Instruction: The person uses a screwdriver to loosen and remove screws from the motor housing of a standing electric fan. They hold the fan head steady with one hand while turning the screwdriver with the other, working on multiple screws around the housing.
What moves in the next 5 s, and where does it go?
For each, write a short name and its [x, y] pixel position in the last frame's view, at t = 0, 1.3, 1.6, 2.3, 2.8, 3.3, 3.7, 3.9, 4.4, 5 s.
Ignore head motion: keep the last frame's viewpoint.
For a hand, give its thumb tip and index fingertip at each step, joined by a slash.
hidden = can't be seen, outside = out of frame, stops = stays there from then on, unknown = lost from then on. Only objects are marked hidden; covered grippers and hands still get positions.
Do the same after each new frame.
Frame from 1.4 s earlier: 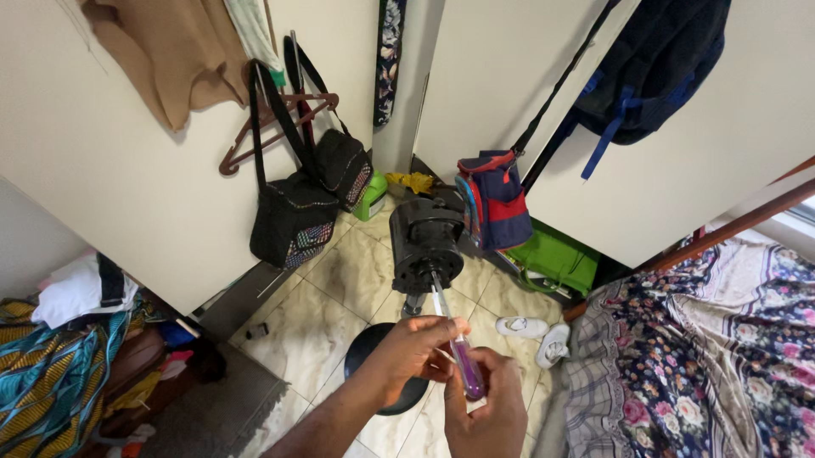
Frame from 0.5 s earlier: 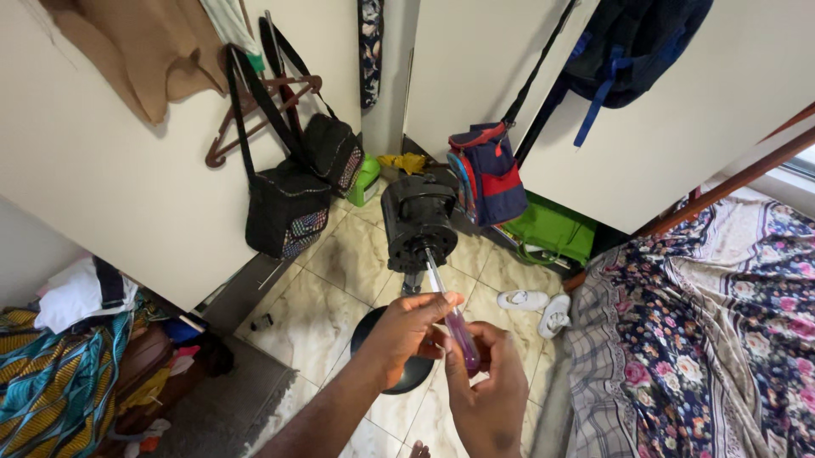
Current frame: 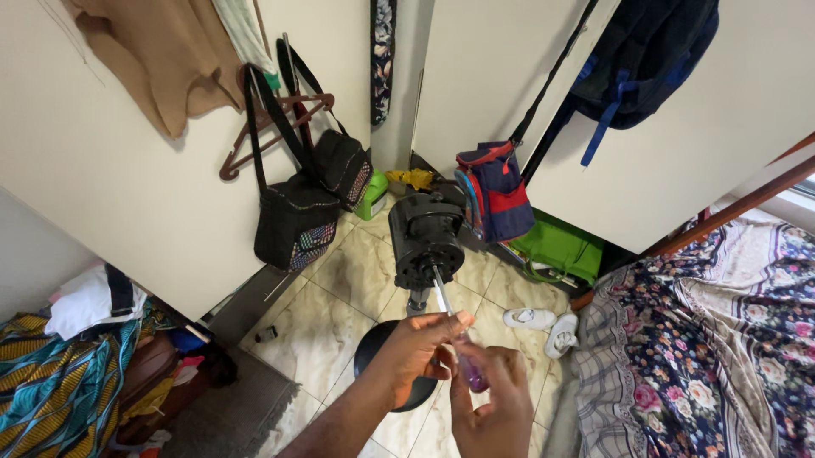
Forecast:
left hand: [462, 317]/[462, 339] [458, 318]/[472, 324] [455, 317]/[473, 325] [460, 315]/[466, 336] [459, 322]/[464, 340] [463, 324]/[469, 338] [456, 327]/[469, 328] [460, 327]/[468, 337] [455, 330]/[465, 337] [452, 331]/[468, 341]
right hand: [459, 370]/[465, 343] [466, 369]/[472, 346] [458, 364]/[481, 345] [453, 368]/[473, 357] [448, 382]/[463, 360] [459, 380]/[477, 366] [445, 383]/[484, 353] [448, 381]/[467, 366] [442, 383]/[467, 367] [458, 384]/[475, 363]

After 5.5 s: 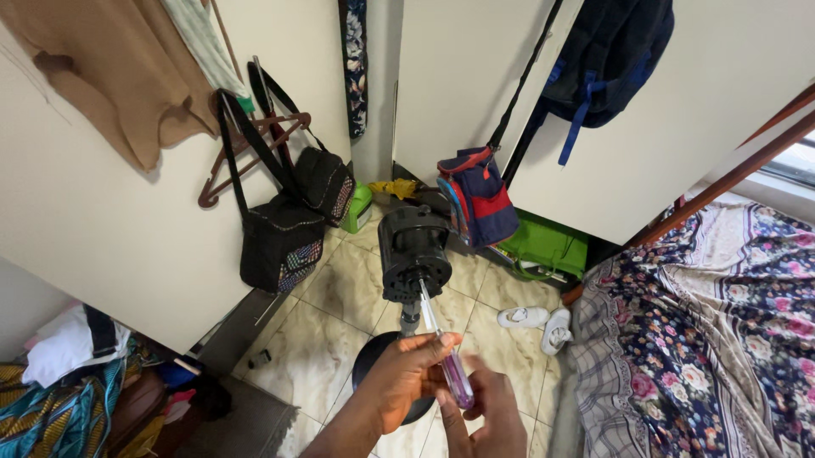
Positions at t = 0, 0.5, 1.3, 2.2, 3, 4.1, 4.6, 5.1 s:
purple-handled screwdriver: [446, 349] [443, 350] [439, 343] [445, 343] [425, 352] [435, 351] [438, 350] [428, 358]
left hand: [446, 336]/[462, 344] [440, 337]/[456, 340] [437, 331]/[452, 335] [434, 329]/[452, 333] [422, 338]/[441, 346] [436, 336]/[448, 350] [430, 333]/[445, 353] [435, 336]/[440, 361]
right hand: [444, 394]/[467, 360] [449, 386]/[466, 368] [447, 377]/[466, 368] [444, 385]/[460, 371] [433, 385]/[441, 383] [451, 377]/[463, 370] [437, 387]/[471, 373] [422, 402]/[451, 390]

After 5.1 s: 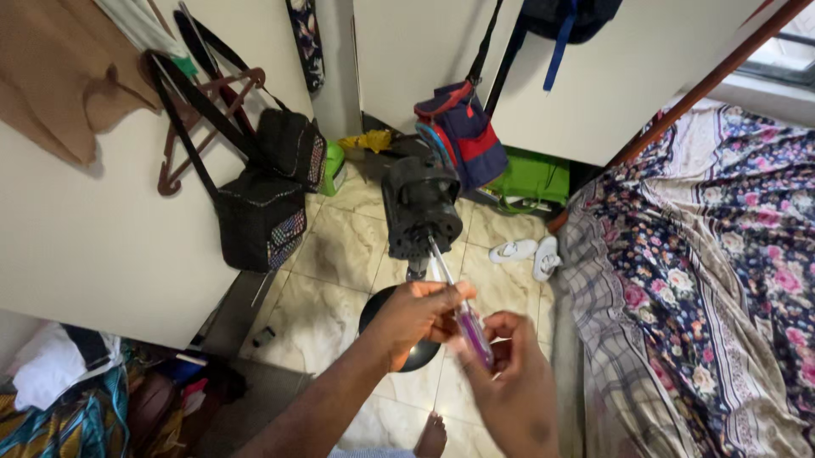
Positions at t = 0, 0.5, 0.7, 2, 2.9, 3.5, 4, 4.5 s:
purple-handled screwdriver: [461, 307] [469, 301] [468, 298] [471, 290] [476, 300] [495, 288] [497, 287] [500, 292]
left hand: [466, 285]/[472, 307] [466, 282]/[476, 297] [465, 276]/[474, 291] [467, 282]/[480, 285] [439, 232]/[419, 168] [441, 226]/[414, 170] stops
right hand: [463, 349]/[489, 333] [482, 327]/[490, 325] [465, 340]/[493, 317] [480, 317]/[494, 316] [476, 325]/[496, 314] [502, 306]/[515, 292] [501, 309]/[514, 293] [508, 312]/[519, 300]

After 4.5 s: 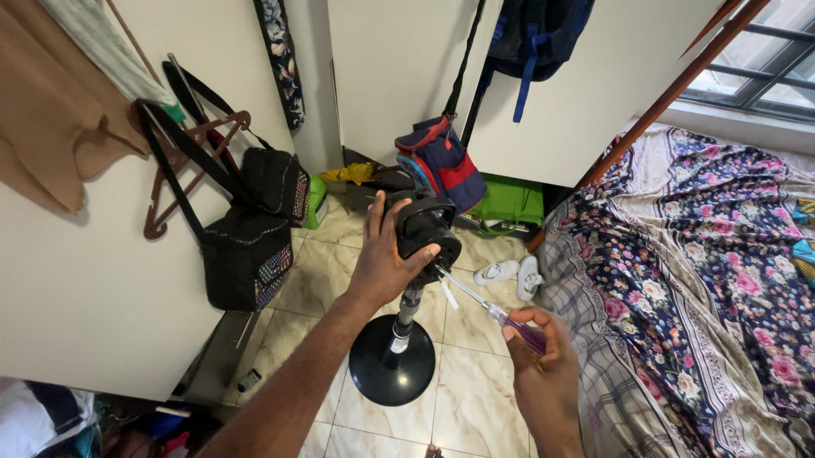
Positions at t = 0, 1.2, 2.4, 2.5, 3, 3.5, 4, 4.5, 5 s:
purple-handled screwdriver: [495, 312] [508, 327] [499, 315] [499, 313] [513, 300] [494, 288] [488, 278] [476, 270] [480, 259]
black standing fan: [427, 247] [421, 246] [421, 246] [421, 246] [431, 249] [418, 248] [419, 238] [412, 236] [404, 224]
left hand: [438, 251]/[403, 198] [409, 266]/[391, 258] [410, 277]/[421, 276] [400, 273]/[412, 276] [425, 246]/[405, 234] [436, 220]/[409, 203] [431, 198]/[411, 201] [422, 195]/[403, 194] [410, 177]/[396, 183]
right hand: [504, 330]/[514, 318] [529, 342]/[538, 329] [534, 315]/[530, 313] [536, 314]/[532, 314] [530, 318]/[538, 303] [510, 294]/[508, 292] [501, 288]/[499, 280] [489, 279]/[485, 275] [496, 264]/[488, 259]

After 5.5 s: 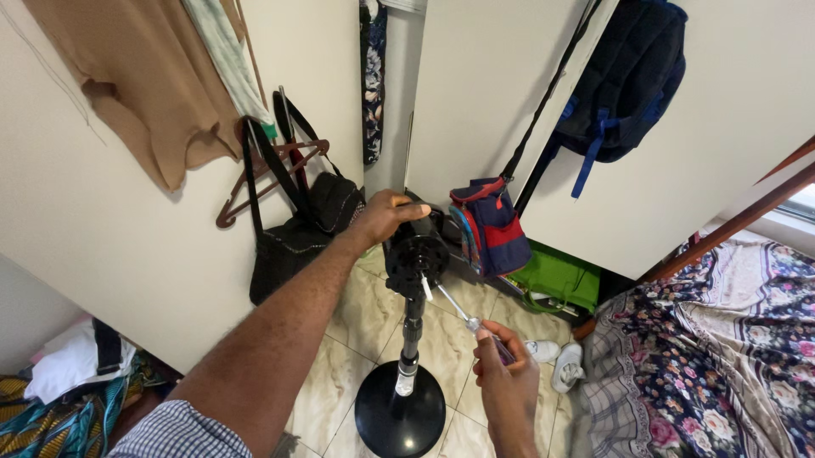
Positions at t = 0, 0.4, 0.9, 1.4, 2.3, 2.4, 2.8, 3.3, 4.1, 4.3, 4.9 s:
purple-handled screwdriver: [472, 324] [458, 315] [453, 306] [450, 313] [448, 333] [449, 339] [446, 343] [459, 351] [466, 364] [467, 370] [469, 370]
black standing fan: [414, 260] [409, 255] [409, 249] [411, 249] [417, 262] [419, 264] [423, 268] [426, 280] [431, 294] [432, 293] [429, 284]
left hand: [426, 212]/[416, 215] [419, 203]/[411, 210] [418, 197]/[411, 205] [420, 199]/[413, 207] [428, 217]/[426, 218] [431, 222]/[425, 221] [434, 226]/[428, 221] [440, 238]/[430, 242] [445, 253]/[434, 252] [436, 245]/[425, 253] [430, 355]/[437, 353]
right hand: [481, 333]/[481, 325] [465, 326]/[467, 316] [459, 316]/[462, 306] [470, 326]/[453, 329] [455, 345]/[445, 340] [452, 348]/[447, 342] [461, 358]/[437, 349] [463, 362]/[477, 349] [468, 385]/[477, 360] [466, 391]/[477, 358] [475, 380]/[477, 367]

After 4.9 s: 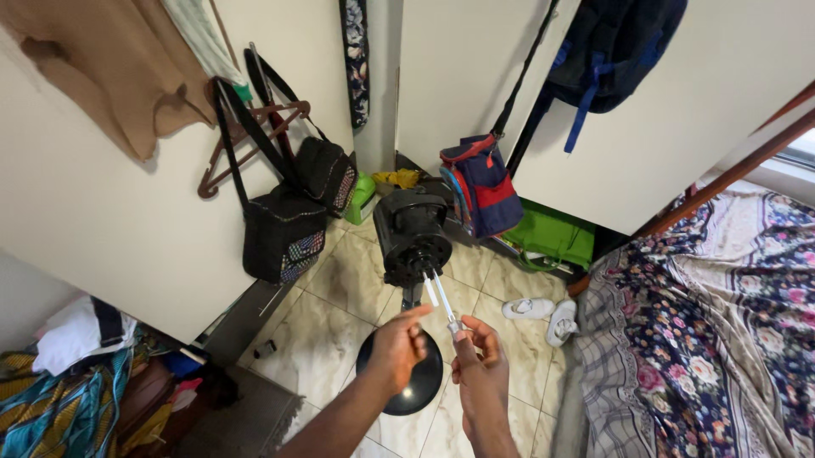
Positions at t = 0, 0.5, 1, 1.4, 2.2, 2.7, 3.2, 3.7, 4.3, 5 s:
purple-handled screwdriver: [453, 326] [446, 325] [443, 319] [437, 313] [450, 314] [446, 308] [444, 322] [439, 318] [440, 312] [446, 319]
left hand: [418, 314]/[425, 312] [437, 278]/[445, 302] [433, 274]/[449, 295] [429, 275]/[445, 292] [423, 211]/[409, 191] [407, 206]/[412, 189] [404, 208]/[413, 191] [404, 206]/[416, 194] stops
right hand: [458, 334]/[461, 322] [467, 334]/[449, 336] [464, 332]/[435, 337] [449, 324]/[431, 333] [467, 318]/[437, 315] [443, 314]/[437, 321] [459, 323]/[424, 316] [455, 323]/[431, 313] [436, 322]/[444, 309] [445, 329]/[447, 319]

